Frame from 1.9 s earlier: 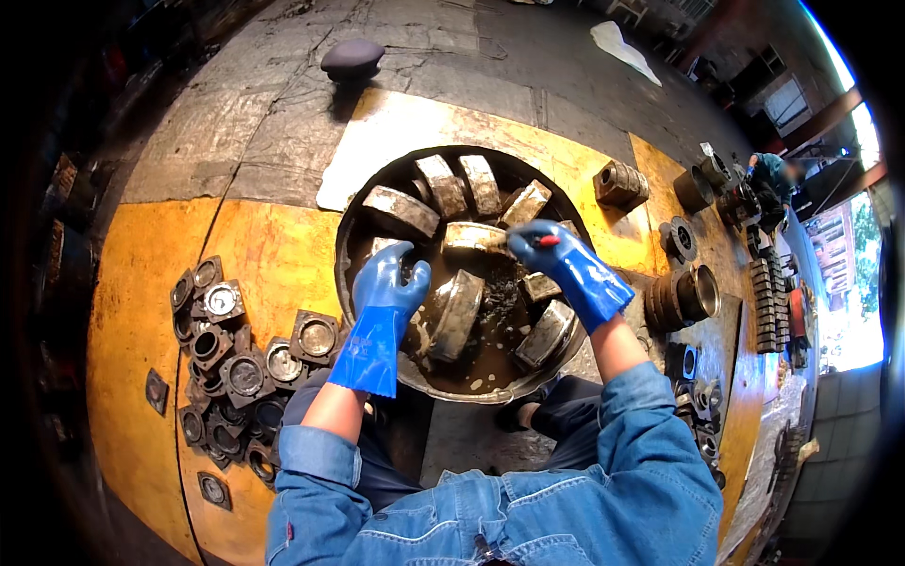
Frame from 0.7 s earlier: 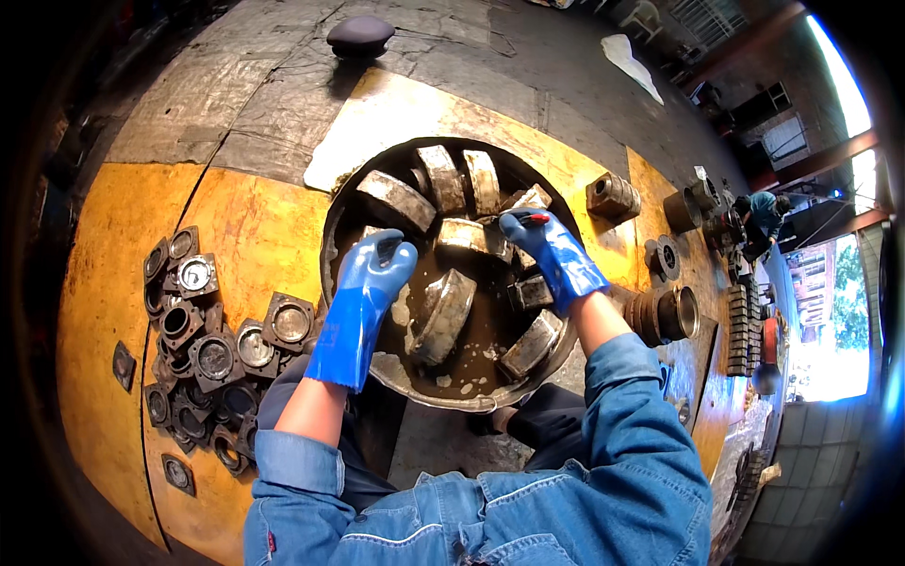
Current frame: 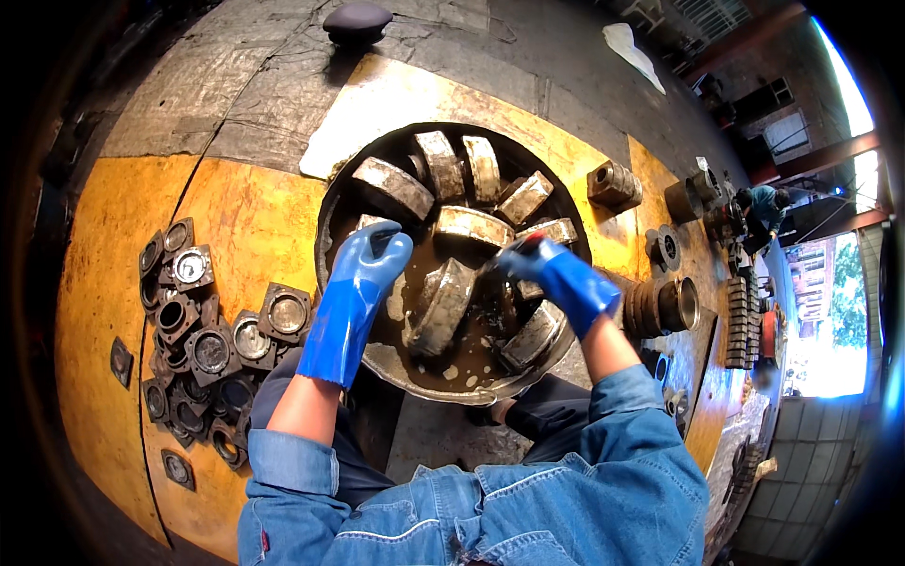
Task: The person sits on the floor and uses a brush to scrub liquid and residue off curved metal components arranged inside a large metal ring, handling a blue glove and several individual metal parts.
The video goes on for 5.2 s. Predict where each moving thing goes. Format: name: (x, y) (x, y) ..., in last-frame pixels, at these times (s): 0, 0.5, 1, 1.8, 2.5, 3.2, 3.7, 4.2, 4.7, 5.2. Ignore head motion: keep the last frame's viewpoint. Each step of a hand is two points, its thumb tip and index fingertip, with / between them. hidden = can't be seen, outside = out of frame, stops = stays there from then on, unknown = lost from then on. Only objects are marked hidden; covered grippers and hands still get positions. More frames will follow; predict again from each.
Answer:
red-handled paintbrush: (509, 256) (522, 191) (520, 187) (497, 148) (488, 168) (405, 257) (455, 153) (462, 165) (419, 264) (463, 149)
left hand: (400, 242)/(391, 230) (407, 248)/(398, 237) (407, 250)/(398, 238) (410, 250)/(400, 238) (366, 215)/(365, 207) (324, 198)/(345, 195) (333, 203)/(352, 201) (341, 203)/(360, 202) (332, 197)/(353, 194) (312, 202)/(338, 198)
right hand: (493, 262)/(498, 263) (523, 178)/(514, 182) (518, 181)/(514, 194) (487, 145)/(487, 152) (487, 170)/(485, 171) (399, 270)/(404, 267) (447, 154)/(445, 146) (454, 168)/(453, 162) (413, 264)/(413, 262) (470, 154)/(468, 158)

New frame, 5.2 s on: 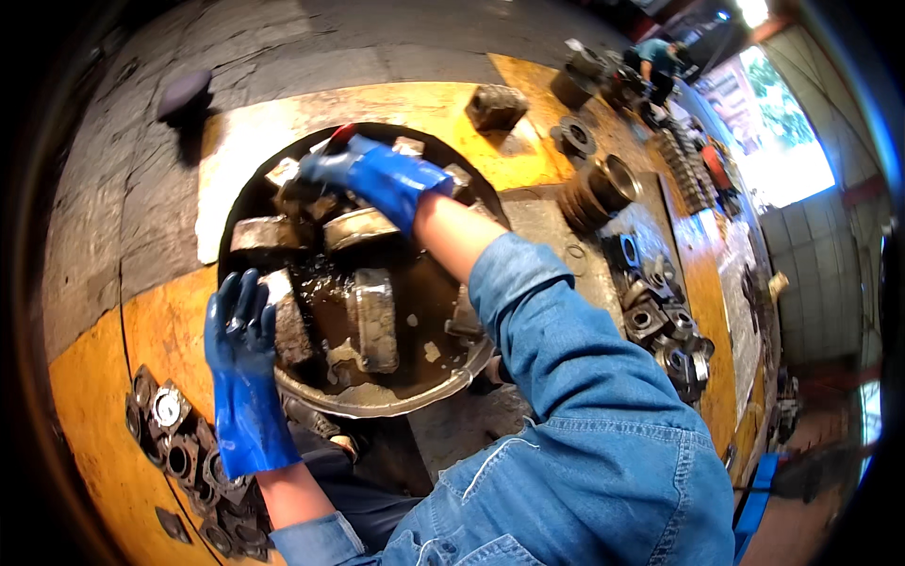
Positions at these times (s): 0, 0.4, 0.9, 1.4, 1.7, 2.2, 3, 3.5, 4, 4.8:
red-handled paintbrush: (314, 163) (330, 171) (349, 164) (347, 167) (344, 224) (335, 283) (306, 150) (345, 229) (324, 273) (253, 224)
left hand: (213, 294)/(235, 274) (221, 291)/(245, 272) (227, 288)/(251, 269) (237, 281)/(258, 266) (227, 286)/(248, 270) (227, 280)/(248, 265) (234, 280)/(254, 267) (212, 287)/(233, 269) (192, 302)/(204, 287) (189, 294)/(207, 278)
right hand: (319, 165)/(326, 167) (330, 169)/(334, 168) (345, 164)/(347, 162) (345, 164)/(355, 158) (336, 245)/(337, 245) (336, 294)/(343, 285) (290, 158)/(296, 154) (341, 241)/(339, 234) (326, 283)/(321, 273) (253, 228)/(255, 221)

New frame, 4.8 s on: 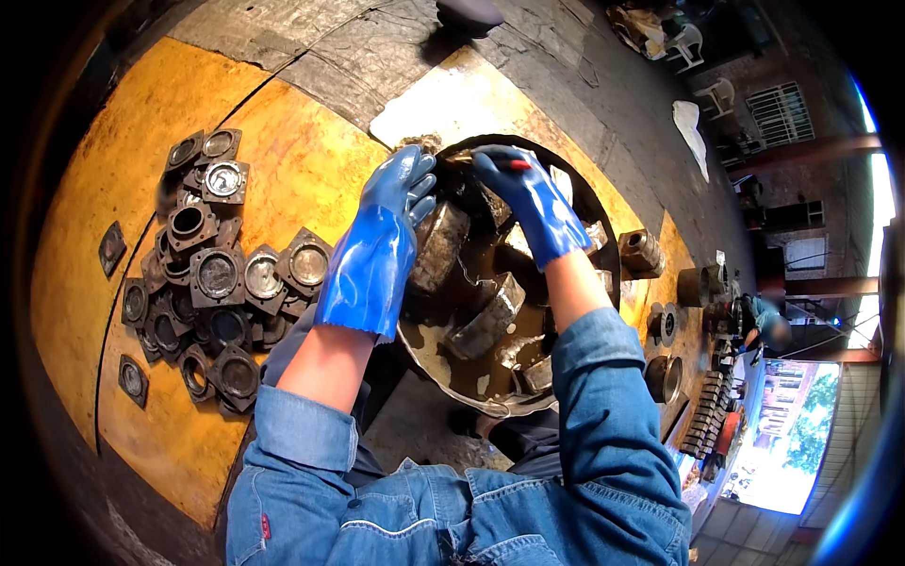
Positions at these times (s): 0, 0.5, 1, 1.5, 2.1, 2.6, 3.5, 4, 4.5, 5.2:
red-handled paintbrush: (485, 160) (491, 264) (540, 214) (482, 152) (519, 244) (502, 250) (539, 207) (489, 260) (482, 258) (449, 304)
left hand: (413, 144)/(421, 149) (414, 146)/(426, 152) (413, 151)/(416, 152) (427, 153)/(428, 155) (419, 151)/(427, 157) (414, 151)/(421, 154) (440, 158)/(446, 164) (401, 167)/(408, 169) (396, 176)/(406, 177) (394, 172)/(402, 173)
right hand: (486, 163)/(485, 159) (480, 261)/(477, 253) (525, 211)/(521, 204) (474, 152)/(476, 149) (512, 243)/(509, 232) (490, 252)/(492, 248) (522, 204)/(518, 196) (470, 260)/(477, 257) (471, 258)/(470, 241) (439, 303)/(441, 288)

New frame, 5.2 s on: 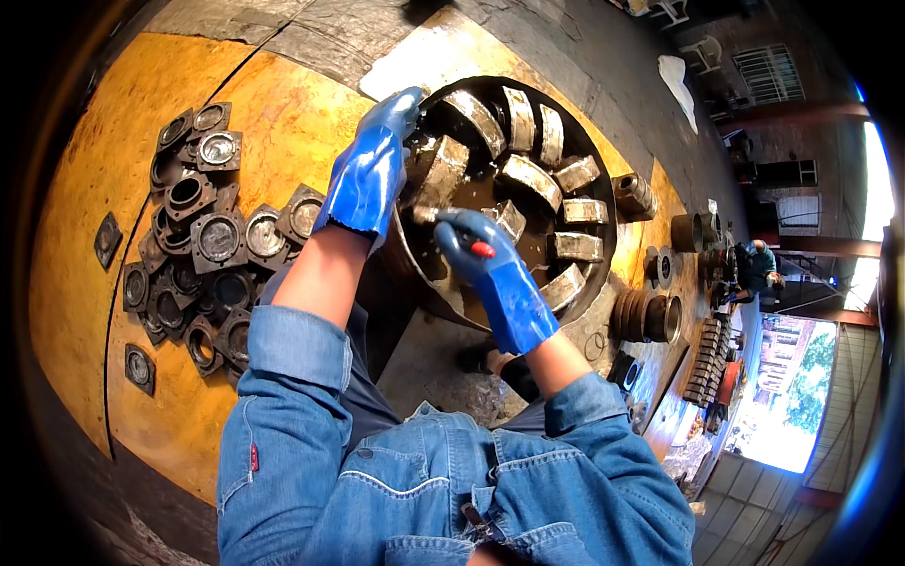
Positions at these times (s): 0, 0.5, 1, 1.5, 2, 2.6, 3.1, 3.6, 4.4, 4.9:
red-handled paintbrush: (450, 229) (445, 231) (477, 170) (457, 205) (432, 228) (454, 212) (444, 221) (454, 245) (478, 151) (454, 219)
left hand: (391, 107)/(396, 113) (391, 100)/(394, 107) (406, 90)/(407, 100) (404, 94)/(412, 92) (397, 108)/(407, 103) (411, 86)/(411, 91) unknown
right hand: (440, 229)/(441, 216) (439, 232)/(444, 241) (467, 172)/(465, 162) (451, 200)/(452, 192) (423, 235)/(436, 248) (444, 190)/(449, 207) (442, 207)/(444, 208) (457, 227)/(451, 232) (471, 152)/(472, 146) (448, 217)/(446, 204)

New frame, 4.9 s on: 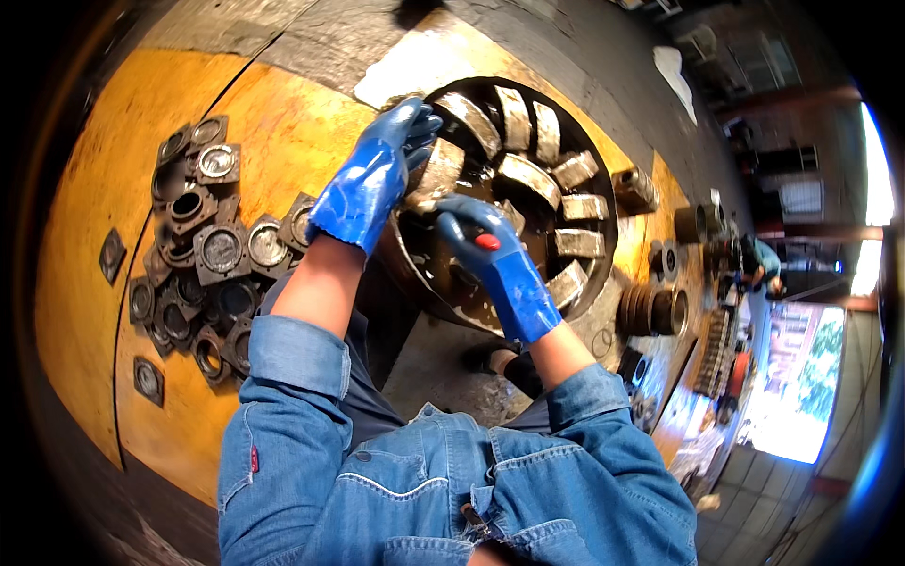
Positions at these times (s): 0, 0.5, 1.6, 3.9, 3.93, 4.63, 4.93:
red-handled paintbrush: (450, 221) (503, 301) (582, 246) (580, 199) stops
curved metal bearing housing: (505, 221) (505, 221) (505, 221) (484, 221) (478, 219) (434, 207) (438, 204)
thin metal rods: hidden hidden hidden (518, 249) (510, 249) (488, 272) (473, 271)
left hand: (410, 98)/(427, 107) (466, 144)/(472, 148) (506, 181)/(492, 176) (481, 268)/(464, 251) (482, 264)/(458, 250) (432, 233)/(406, 204) (431, 229)/(412, 205)
right hand: (443, 220)/(441, 207) (495, 301)/(492, 288) (589, 235)/(580, 230) (526, 265)/(522, 261) (523, 263)/(518, 260) (509, 302)/(510, 293) (481, 314)/(482, 300)

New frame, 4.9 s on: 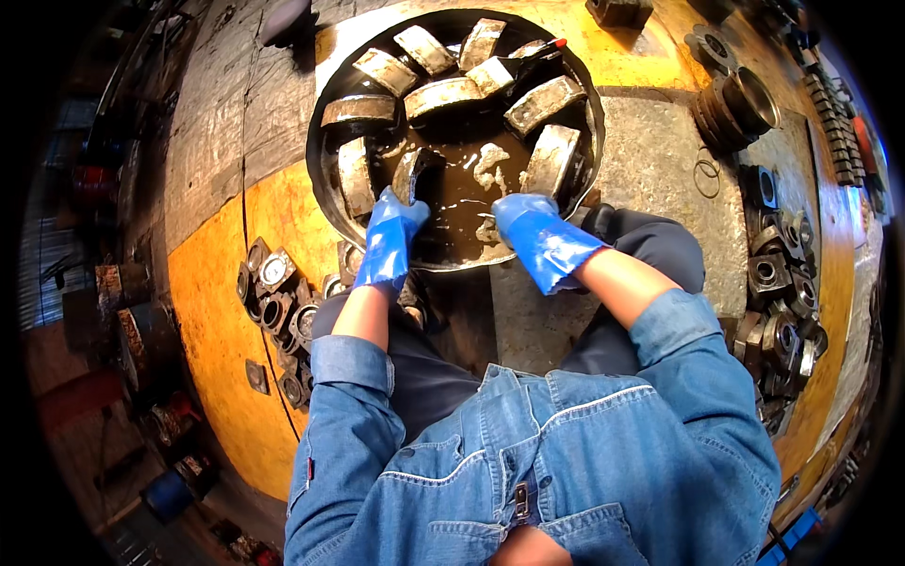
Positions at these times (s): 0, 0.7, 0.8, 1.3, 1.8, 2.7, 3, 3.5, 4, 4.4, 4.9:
red-handled paintbrush: (512, 65) (512, 65) (512, 65) (512, 65) (512, 65) (512, 65) (512, 65) (512, 65) (512, 65) (512, 65) (539, 67)
thin metal rods: (481, 208) (477, 212) (476, 213) (480, 211) (470, 188) (472, 190) (475, 192) (478, 190) (534, 210) hidden hidden
left hand: (415, 204)/(395, 196) (434, 191)/(411, 188) (425, 183)/(414, 188) (399, 177)/(411, 194) (405, 179)/(414, 192) (410, 179)/(417, 192) (410, 178)/(415, 191) (411, 177)/(417, 190) (407, 179)/(411, 188) (388, 197)/(386, 177) (403, 194)/(401, 177)
right hand: (516, 242)/(513, 227) (510, 228)/(509, 220) (511, 228)/(509, 221) (511, 225)/(512, 221) (503, 196)/(502, 190) (503, 204)/(505, 199) (508, 210)/(509, 202) (509, 195)/(515, 196) (549, 230)/(559, 221) (539, 130)/(544, 116) (554, 45)/(550, 45)

